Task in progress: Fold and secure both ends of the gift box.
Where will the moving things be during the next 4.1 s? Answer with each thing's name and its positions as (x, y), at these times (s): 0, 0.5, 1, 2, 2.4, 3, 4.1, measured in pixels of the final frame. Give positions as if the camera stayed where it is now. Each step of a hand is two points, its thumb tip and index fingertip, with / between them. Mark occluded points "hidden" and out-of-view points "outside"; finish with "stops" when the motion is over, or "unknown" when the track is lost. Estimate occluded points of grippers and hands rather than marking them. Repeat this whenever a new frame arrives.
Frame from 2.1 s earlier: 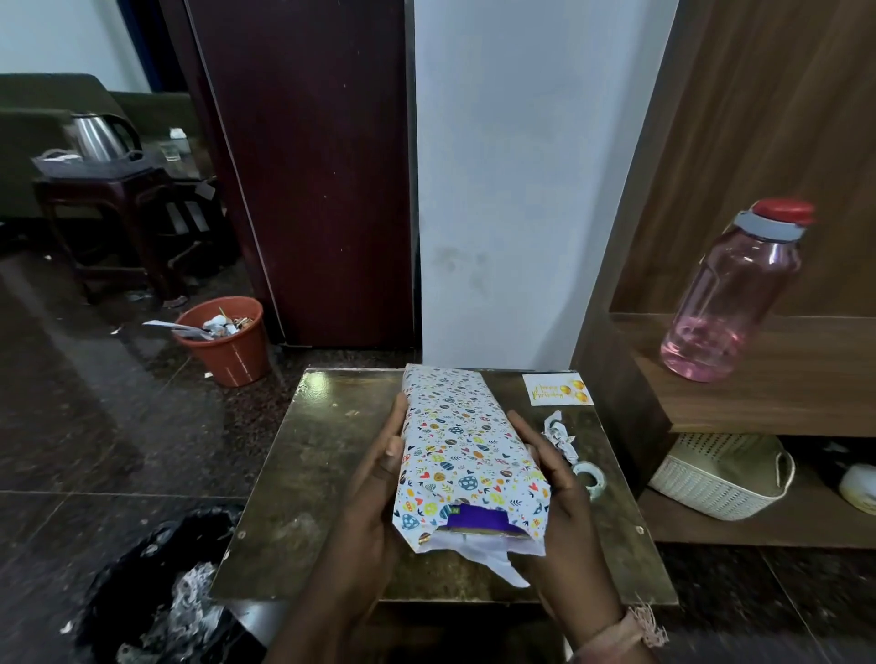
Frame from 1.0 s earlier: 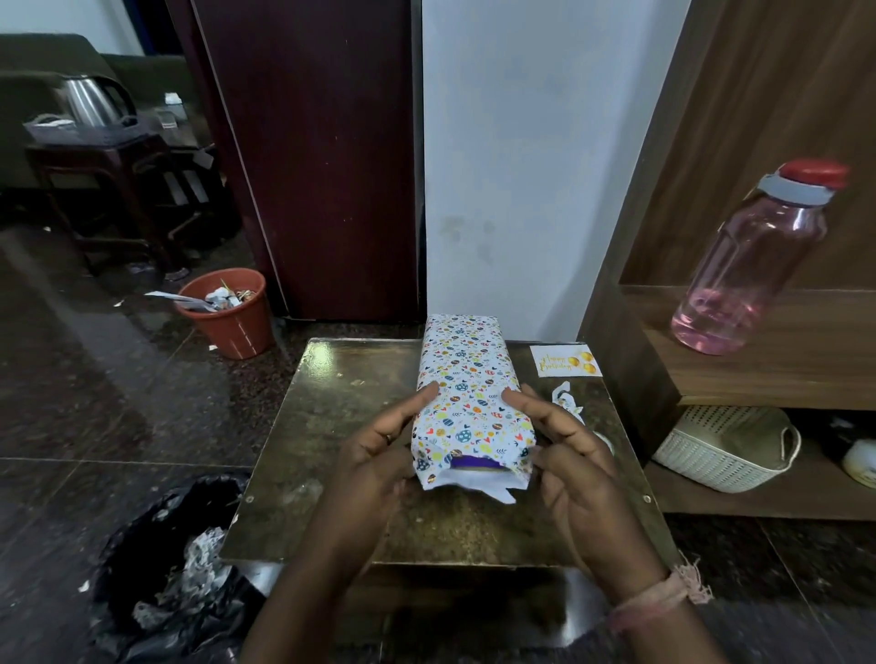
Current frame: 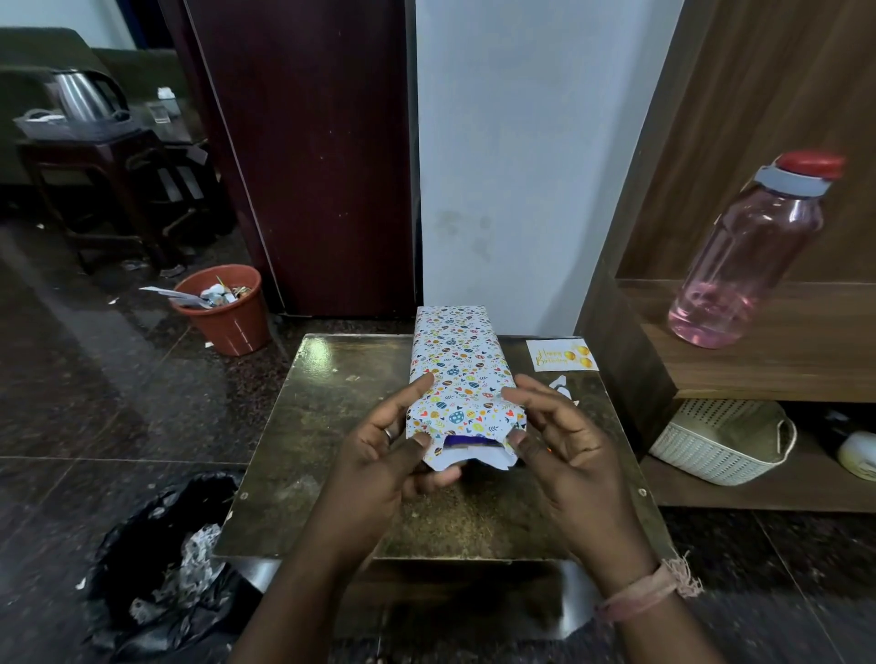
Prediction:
left hand: (434, 441)/(434, 384) (438, 447)/(421, 379) (438, 431)/(425, 401) (437, 425)/(415, 420) (439, 433)/(444, 403) (442, 426)/(447, 425) (446, 488)/(451, 424)
right hand: (508, 436)/(505, 403) (499, 446)/(501, 421) (518, 424)/(519, 421) (511, 428)/(537, 415) (518, 429)/(508, 385) (513, 428)/(499, 420) (489, 485)/(483, 430)

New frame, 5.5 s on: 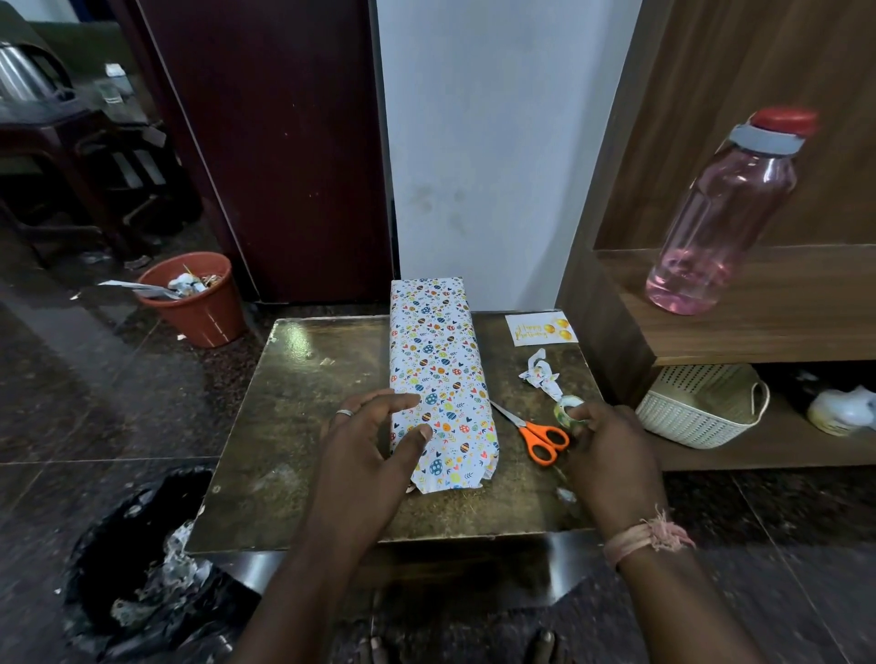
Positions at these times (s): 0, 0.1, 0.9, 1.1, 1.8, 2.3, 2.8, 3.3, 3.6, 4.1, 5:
small green and yellow tape roll: (569, 412) (559, 392) (436, 406) (445, 420) (429, 439) (435, 446) (431, 449) (418, 438) (411, 434) (391, 427) (388, 426)
orange-handled scissors: (534, 434) (534, 434) (534, 434) (534, 434) (534, 434) (534, 434) (534, 434) (534, 434) (527, 432) (484, 389) (433, 472)
left hand: (425, 427)/(420, 400) (424, 420)/(423, 400) (421, 411)/(427, 380) (431, 417)/(442, 387) (431, 438)/(456, 386) (435, 454)/(477, 399) (439, 454)/(488, 406) (423, 442)/(462, 396) (416, 435)/(454, 398) (399, 432)/(442, 395) (401, 428)/(444, 400)
right hand: (580, 440)/(566, 414) (570, 418)/(553, 400) (451, 419)/(444, 414) (467, 407)/(453, 406) (470, 403)/(469, 409) (480, 392)/(474, 400) (484, 390)/(481, 395) (538, 402)/(530, 407) (546, 447)/(550, 450) (503, 410)/(498, 426) (445, 499)/(441, 525)

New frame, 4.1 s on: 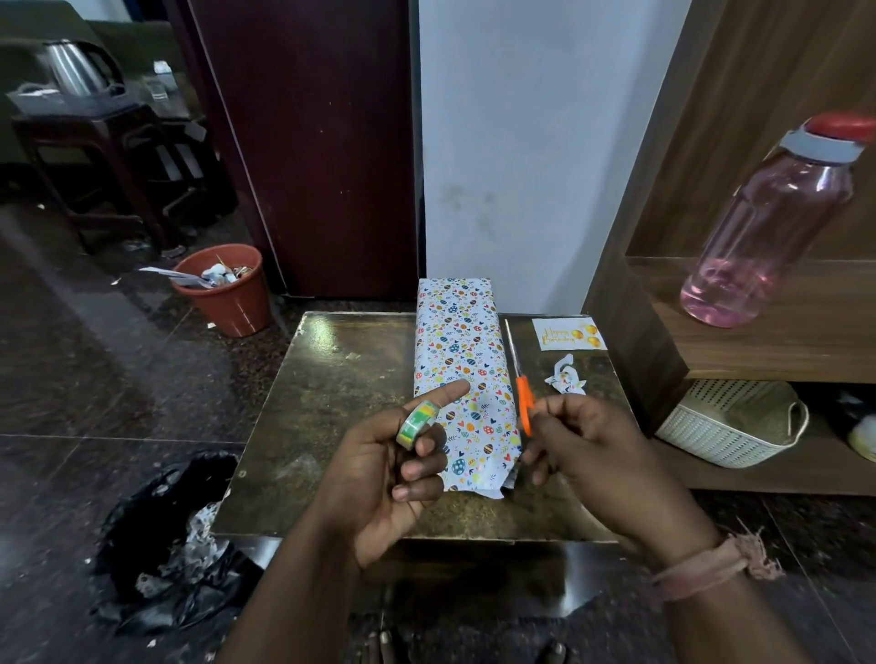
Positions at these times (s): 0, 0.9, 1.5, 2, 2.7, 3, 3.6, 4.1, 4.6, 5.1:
small green and yellow tape roll: (418, 424) (414, 422) (428, 430) (431, 433) (460, 454) (465, 464) (459, 437) (462, 426) (565, 394) (593, 415)
orange-handled scissors: (523, 390) (468, 471) (482, 455) (562, 420) (567, 420) stops
left hand: (424, 430)/(468, 396) (427, 425)/(470, 401) (446, 442)/(489, 412) (435, 445)/(482, 411) (467, 468)/(494, 406) (472, 479)/(505, 419) (475, 440)/(476, 375) (463, 425)/(455, 375) (467, 416)/(457, 379) (469, 435)/(490, 408)
right hand: (530, 414)/(524, 430) (470, 499)/(464, 526) (475, 487)/(475, 510) (553, 437)/(559, 469) (508, 402)/(495, 412) (481, 428)/(470, 436) (478, 423)/(483, 434) (470, 450)/(490, 371) (562, 409)/(589, 374) (589, 429)/(592, 400)

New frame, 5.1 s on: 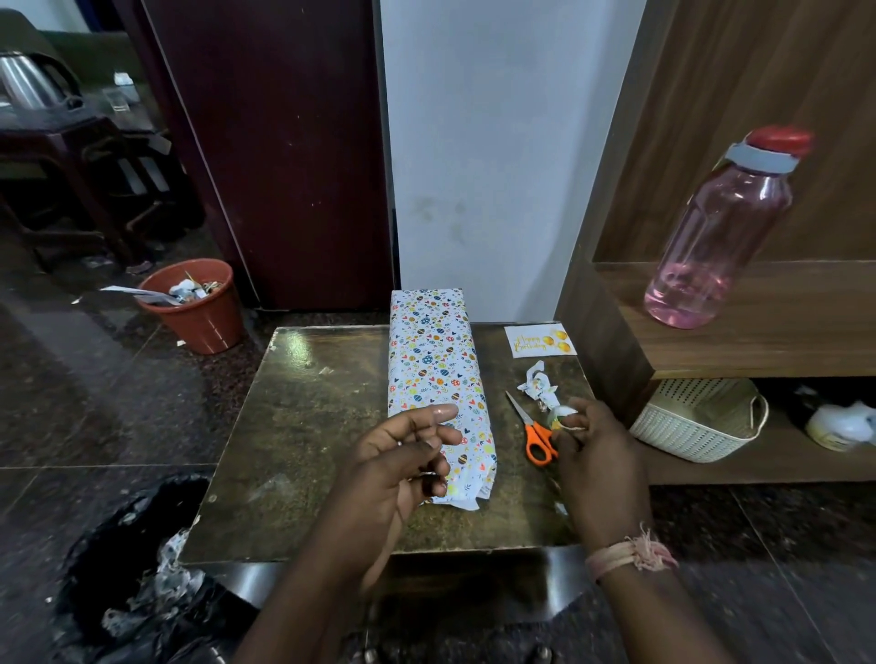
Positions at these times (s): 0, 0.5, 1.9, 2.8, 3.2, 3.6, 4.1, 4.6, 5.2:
gift box in patterned wrapping paper: (438, 390) (438, 390) (437, 395) (441, 374) (432, 372) (444, 374) stops
left hand: (440, 448)/(461, 419) (444, 460)/(464, 432) (402, 481)/(428, 420) (439, 455)/(426, 381) (403, 428)/(403, 385) (411, 433)/(410, 383) (400, 425)/(408, 400) (393, 398)/(410, 390) (415, 417)/(413, 396)
right hand: (560, 434)/(562, 405) (465, 420)/(463, 414) (489, 468)/(486, 418) (486, 425)/(519, 386) (460, 451)/(501, 392) (473, 432)/(505, 392) (472, 431)/(505, 388) (481, 426)/(509, 388) (474, 428)/(503, 391)

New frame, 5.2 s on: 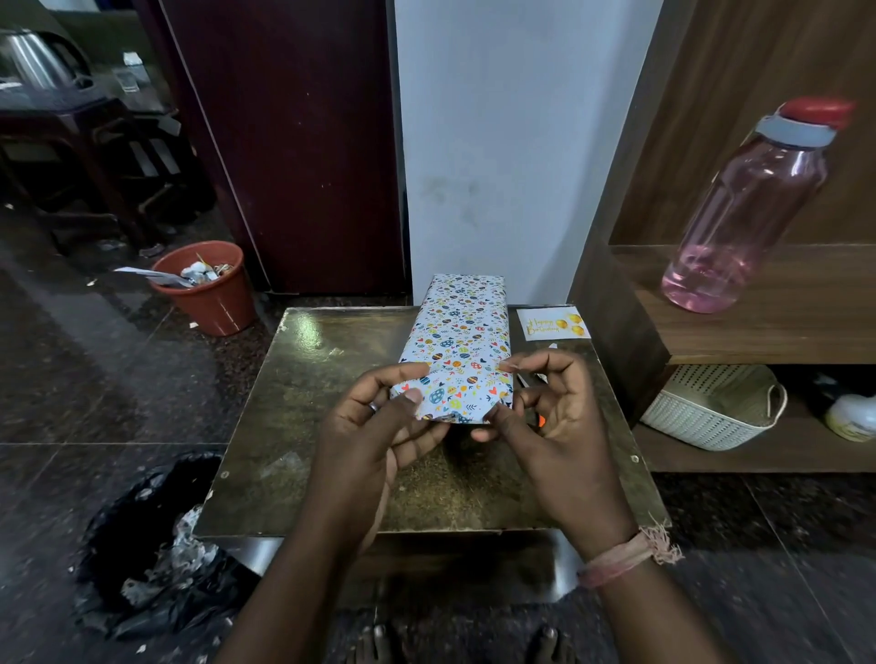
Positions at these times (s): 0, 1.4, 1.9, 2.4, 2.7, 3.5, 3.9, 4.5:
gift box in patterned wrapping paper: (458, 350) (461, 345) (461, 349) (461, 352) (454, 351) (440, 334) (443, 334) (466, 343)
left hand: (426, 397)/(424, 376) (416, 395)/(425, 391) (429, 406)/(369, 330) (440, 417)/(422, 373) (436, 415)/(418, 376) (427, 394)/(411, 357) (435, 396)/(420, 359) (449, 404)/(441, 369)
right hand: (486, 409)/(516, 372) (495, 405)/(510, 375) (476, 410)/(504, 373) (481, 409)/(508, 373) (475, 406)/(505, 367) (453, 433)/(441, 409) (456, 427)/(450, 407) (460, 411)/(460, 420)

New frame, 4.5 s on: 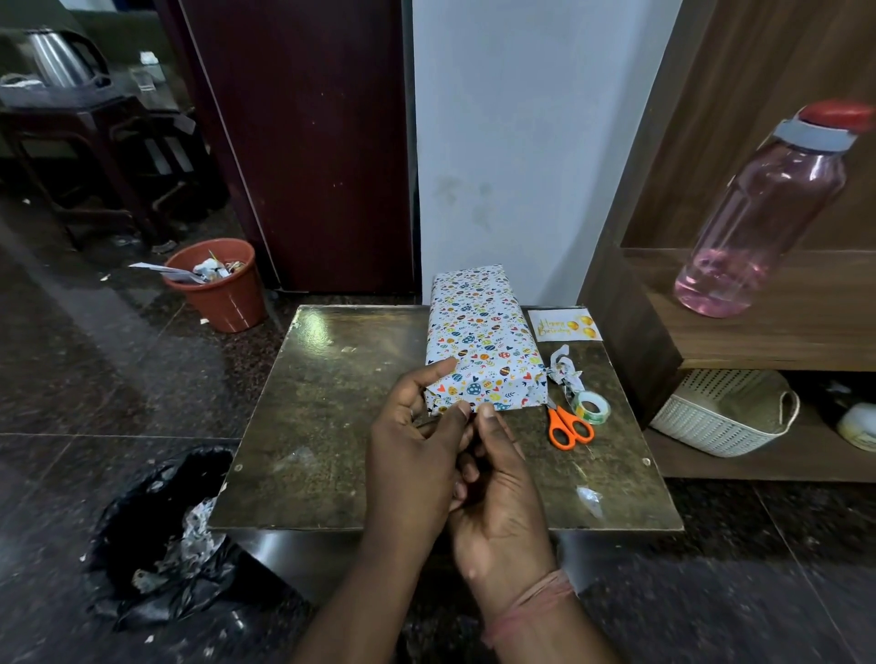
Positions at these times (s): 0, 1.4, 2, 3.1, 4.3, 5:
small green and yellow tape roll: (591, 407) (591, 407) (591, 406) (491, 379) (467, 409) (435, 417)
left hand: (463, 402)/(455, 367) (443, 421)/(450, 367) (419, 418)/(426, 390) (496, 409)/(470, 354) (483, 422)/(486, 377) (460, 415)/(464, 411)
right hand: (473, 410)/(473, 418) (527, 423)/(533, 360) (601, 428)/(590, 418) (494, 397)/(490, 396) (500, 401)/(496, 403) (483, 415)/(484, 412)

